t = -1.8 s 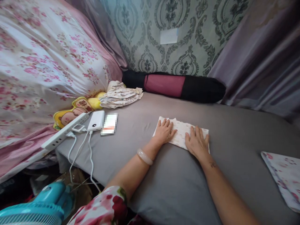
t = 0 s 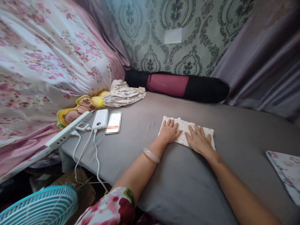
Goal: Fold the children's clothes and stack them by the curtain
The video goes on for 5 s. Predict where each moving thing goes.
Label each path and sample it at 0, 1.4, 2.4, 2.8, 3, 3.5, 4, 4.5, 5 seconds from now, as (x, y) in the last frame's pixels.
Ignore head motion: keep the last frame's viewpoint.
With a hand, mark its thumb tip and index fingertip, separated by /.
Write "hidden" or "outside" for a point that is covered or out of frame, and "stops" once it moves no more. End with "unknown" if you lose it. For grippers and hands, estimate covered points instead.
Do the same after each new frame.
left hand: (182, 131)/(178, 124) (159, 117)/(161, 113) (155, 115)/(157, 113) (159, 116)/(162, 113) (169, 121)/(173, 118) (171, 127)/(176, 123) (180, 131)/(181, 126) (182, 132)/(183, 127) (180, 127)/(181, 122)
right hand: (187, 133)/(189, 127) (169, 126)/(171, 120) (160, 126)/(162, 119) (168, 124)/(168, 117) (174, 128)/(173, 121) (175, 129)/(174, 122) (184, 132)/(183, 125) (191, 132)/(194, 125) (197, 131)/(203, 127)

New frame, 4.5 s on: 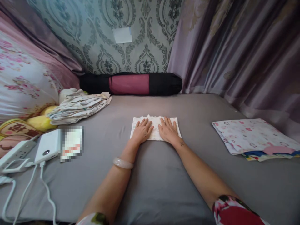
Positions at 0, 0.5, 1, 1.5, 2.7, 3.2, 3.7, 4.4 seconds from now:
folded white baby garment with pale print: (156, 128) (156, 128) (156, 128) (156, 128) (159, 116) (157, 126) (156, 128) (155, 128)
left hand: (152, 127)/(153, 122) (149, 124)/(150, 119) (145, 121)/(146, 121) (142, 121)/(142, 120) (136, 113)/(139, 113) (134, 130)/(140, 129) (145, 125)/(147, 123) (156, 124)/(155, 119)
right hand: (160, 125)/(162, 118) (164, 123)/(169, 117) (170, 122)/(170, 122) (173, 123)/(172, 123) (179, 115)/(175, 114) (180, 133)/(174, 132) (168, 126)/(164, 123) (158, 126)/(156, 119)

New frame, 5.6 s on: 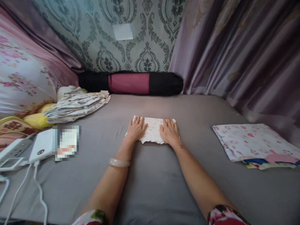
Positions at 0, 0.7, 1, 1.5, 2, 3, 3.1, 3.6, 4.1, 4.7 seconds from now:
left hand: (147, 125)/(144, 119) (153, 127)/(151, 121) (153, 127)/(151, 121) (133, 119)/(137, 114) (129, 119)/(132, 115) (124, 119)/(128, 114) (124, 119)/(127, 114) (127, 119)/(130, 114) (131, 120)/(135, 115) (133, 121)/(138, 116)
right hand: (162, 126)/(164, 120) (157, 128)/(159, 121) (157, 128)/(159, 121) (147, 125)/(151, 119) (144, 124)/(147, 118) (130, 124)/(133, 117) (129, 124)/(132, 118) (137, 124)/(139, 117) (139, 126)/(142, 118) (149, 126)/(152, 119)

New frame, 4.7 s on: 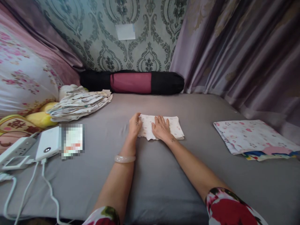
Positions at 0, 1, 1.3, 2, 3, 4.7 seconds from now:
folded white baby garment with pale print: (158, 128) (158, 128) (158, 128) (158, 128) (187, 128) (259, 136)
left hand: (138, 119)/(142, 114) (142, 120)/(145, 117) (141, 121)/(144, 117) (139, 124)/(136, 126) unknown
right hand: (153, 124)/(156, 117) (161, 124)/(164, 118) (163, 121)/(164, 117) (175, 127)/(177, 128) (206, 123)/(205, 125) outside/(294, 129)

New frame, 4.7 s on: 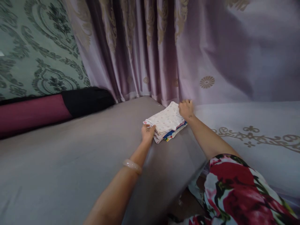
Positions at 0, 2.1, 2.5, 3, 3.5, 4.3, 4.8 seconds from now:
folded white baby garment with pale print: (166, 119) (153, 123) stops
white long-sleeved printed baby shirt: outside outside outside outside outside outside (58, 151)
left hand: (155, 125)/(151, 125) (56, 160)/(55, 154) outside unknown
right hand: (181, 106)/(180, 106) (119, 138)/(119, 125) (80, 166)/(83, 156) (80, 168)/(82, 156) (79, 168)/(81, 156) (78, 168)/(80, 157) (79, 154)/(79, 148)

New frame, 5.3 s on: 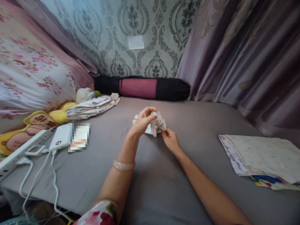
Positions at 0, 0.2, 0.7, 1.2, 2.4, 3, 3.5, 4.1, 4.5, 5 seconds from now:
white long-sleeved printed baby shirt: (154, 123) (156, 123) (170, 131) (168, 134) (173, 131) (170, 129) (165, 123) (164, 113) (161, 110) (161, 108)
left hand: (157, 116)/(157, 111) (153, 117)/(154, 110) (162, 120)/(159, 117) (168, 118)/(166, 119) (154, 129)/(149, 123) (150, 118)/(148, 118) (143, 99)/(141, 100) unknown
right hand: (161, 129)/(158, 129) (169, 124)/(166, 123) (181, 121)/(178, 121) (176, 125)/(173, 120) (185, 117)/(184, 117) (186, 117)/(185, 117) (191, 111)/(187, 110) (194, 91)/(189, 94) (186, 87)/(184, 92) (183, 84)/(181, 88)

